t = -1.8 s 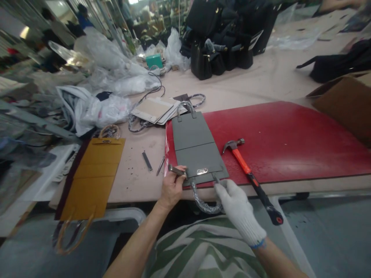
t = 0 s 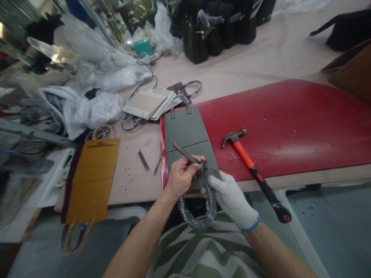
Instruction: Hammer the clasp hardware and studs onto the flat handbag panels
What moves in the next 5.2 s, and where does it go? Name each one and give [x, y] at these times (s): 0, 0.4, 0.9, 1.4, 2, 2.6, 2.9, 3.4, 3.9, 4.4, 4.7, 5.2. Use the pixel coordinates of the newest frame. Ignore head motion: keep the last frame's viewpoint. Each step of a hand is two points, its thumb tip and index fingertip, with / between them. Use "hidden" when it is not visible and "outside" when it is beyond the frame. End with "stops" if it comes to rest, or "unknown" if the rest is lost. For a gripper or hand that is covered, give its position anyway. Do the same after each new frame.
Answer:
claw hammer with orange and black handle: [253, 170] [253, 170] [253, 170] [253, 170] [252, 165] [267, 183] [268, 167] [269, 151] [267, 160] stops
two-pronged metal punch: [188, 155] [191, 153] [196, 155] [204, 162] [212, 166] [212, 164] [214, 165] [214, 165] [184, 153] [128, 168] [128, 174] [128, 174]
left hand: [200, 163]/[201, 161] [204, 160]/[204, 158] [204, 163]/[207, 160] [208, 169]/[212, 166] [212, 173]/[215, 170] [211, 172]/[212, 174] [212, 173]/[212, 175] [211, 172]/[213, 174] [193, 155]/[195, 155] [132, 175]/[131, 181] [154, 174]/[156, 173] [177, 183]/[181, 183]
right hand: [205, 176]/[202, 173] [210, 178]/[208, 178] [209, 178]/[206, 176] [212, 182]/[215, 191] [260, 178]/[263, 167] [288, 203]/[297, 210] unknown

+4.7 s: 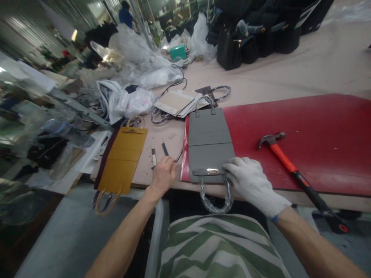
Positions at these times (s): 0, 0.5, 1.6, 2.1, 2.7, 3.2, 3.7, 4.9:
grey handbag panel with handles: [211, 144] [210, 146] hidden [202, 141] [210, 145] stops
left hand: [176, 164]/[177, 164] [196, 176]/[199, 177] unknown

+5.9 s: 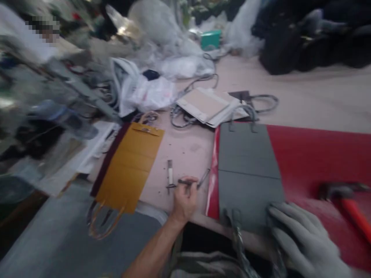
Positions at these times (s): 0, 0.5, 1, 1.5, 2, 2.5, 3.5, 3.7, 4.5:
grey handbag panel with handles: [248, 175] [248, 175] [248, 175] [248, 175] [248, 175] [248, 175] [253, 188] [253, 187] [256, 191]
flat dark steel chisel punch: [187, 182] [184, 175] [191, 164] [193, 166] [197, 169] [238, 198] [238, 213] [238, 212] [241, 219]
left hand: [196, 184]/[198, 181] [197, 178]/[193, 176] [196, 173]/[196, 173] [194, 173]/[192, 169] [206, 171]/[204, 171] [256, 209]/[246, 199] [258, 227]/[241, 212] [256, 224]/[240, 210] [260, 234]/[247, 220]
right hand: [279, 230]/[272, 213] [277, 234]/[273, 215] [276, 230]/[269, 213] [276, 232]/[270, 216] [277, 233]/[271, 216] [324, 276]/[312, 261] [250, 247]/[241, 253] [252, 244]/[241, 247] [259, 253]/[246, 254]

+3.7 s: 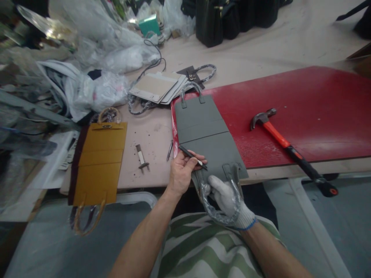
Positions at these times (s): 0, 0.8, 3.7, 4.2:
claw hammer with orange and black handle: [287, 146] [287, 146] hidden [267, 152]
flat dark steel chisel punch: [192, 157] [194, 159] [205, 160] [203, 159]
left hand: [199, 156]/[194, 155] [201, 160]/[197, 158] [206, 165]/[207, 162] [205, 166]/[207, 163]

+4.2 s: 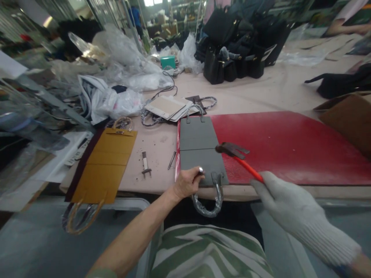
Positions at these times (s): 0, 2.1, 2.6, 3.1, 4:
flat dark steel chisel punch: [201, 171] [191, 163] [194, 165] [196, 167] [203, 173]
left hand: [202, 176]/[204, 174] [197, 163]/[195, 162] [200, 165]/[198, 165] [201, 169]/[202, 168] [207, 175]/[208, 173]
right hand: [255, 182]/[259, 186] [206, 180]/[205, 192] [205, 181]/[205, 184] unknown

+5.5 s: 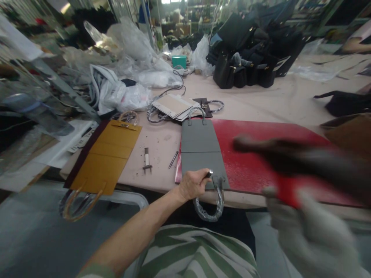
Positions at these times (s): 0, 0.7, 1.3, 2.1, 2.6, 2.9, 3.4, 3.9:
claw hammer with orange and black handle: hidden [260, 172] [250, 177] stops
flat dark steel chisel punch: [209, 173] [211, 174] [187, 155] [168, 151] stops
thin round metal punch: [173, 159] [173, 159] [173, 159] [173, 159] [176, 154] [176, 159] [203, 170] [204, 171]
left hand: [209, 179]/[210, 177] [209, 179]/[210, 179] [190, 158]/[190, 159] [148, 152]/[147, 155] [174, 160]/[172, 161] [181, 153]/[178, 153] [202, 172]/[205, 173] [202, 172]/[205, 174]

